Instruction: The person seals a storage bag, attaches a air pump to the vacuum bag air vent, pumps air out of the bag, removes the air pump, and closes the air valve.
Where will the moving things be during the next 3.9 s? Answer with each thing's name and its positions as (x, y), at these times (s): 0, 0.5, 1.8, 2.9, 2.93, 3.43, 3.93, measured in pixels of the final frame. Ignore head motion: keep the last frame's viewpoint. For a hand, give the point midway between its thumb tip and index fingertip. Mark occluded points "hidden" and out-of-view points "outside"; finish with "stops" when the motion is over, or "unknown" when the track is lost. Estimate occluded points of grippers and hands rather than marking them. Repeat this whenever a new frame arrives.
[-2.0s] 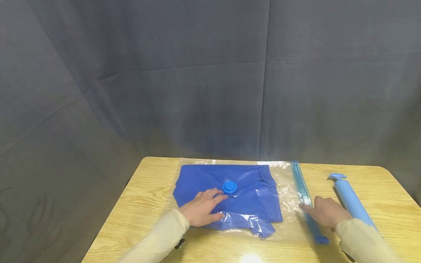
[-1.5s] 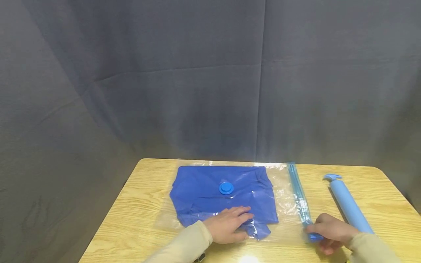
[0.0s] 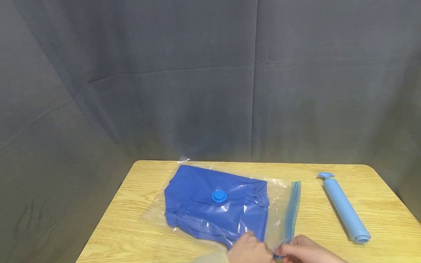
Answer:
small blue zipper slider clip: (279, 256) (284, 254) (296, 243) (296, 221) (296, 221) (295, 212) (295, 202)
left hand: (264, 255) (267, 255) (276, 256) (278, 245) (278, 246) (283, 250) (281, 251)
right hand: (283, 249) (287, 247) (295, 240) (295, 219) (295, 219) (292, 208) (291, 200)

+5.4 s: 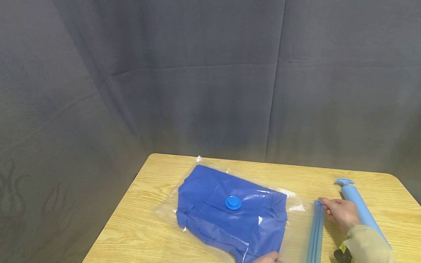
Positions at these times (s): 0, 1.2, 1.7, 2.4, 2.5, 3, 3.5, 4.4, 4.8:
clear vacuum bag containing blue garment: hidden (243, 215) (248, 210) (251, 205) stops

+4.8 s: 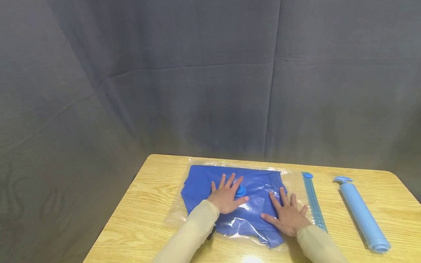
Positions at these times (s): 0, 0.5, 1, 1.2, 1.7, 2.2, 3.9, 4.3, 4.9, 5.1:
left hand: (244, 182) (234, 163) (240, 178) (240, 181) (241, 187) stops

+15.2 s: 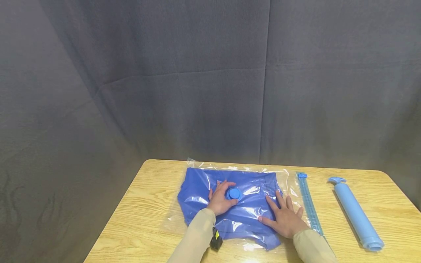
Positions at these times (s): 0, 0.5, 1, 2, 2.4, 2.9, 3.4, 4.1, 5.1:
round blue valve cap: (234, 193) (235, 193) (235, 193) (235, 193) (234, 193) (234, 193) (234, 193) (234, 193) (228, 183)
left hand: (236, 190) (236, 192) (234, 193) (236, 192) (234, 193) (234, 193) (234, 193) (234, 193) (228, 182)

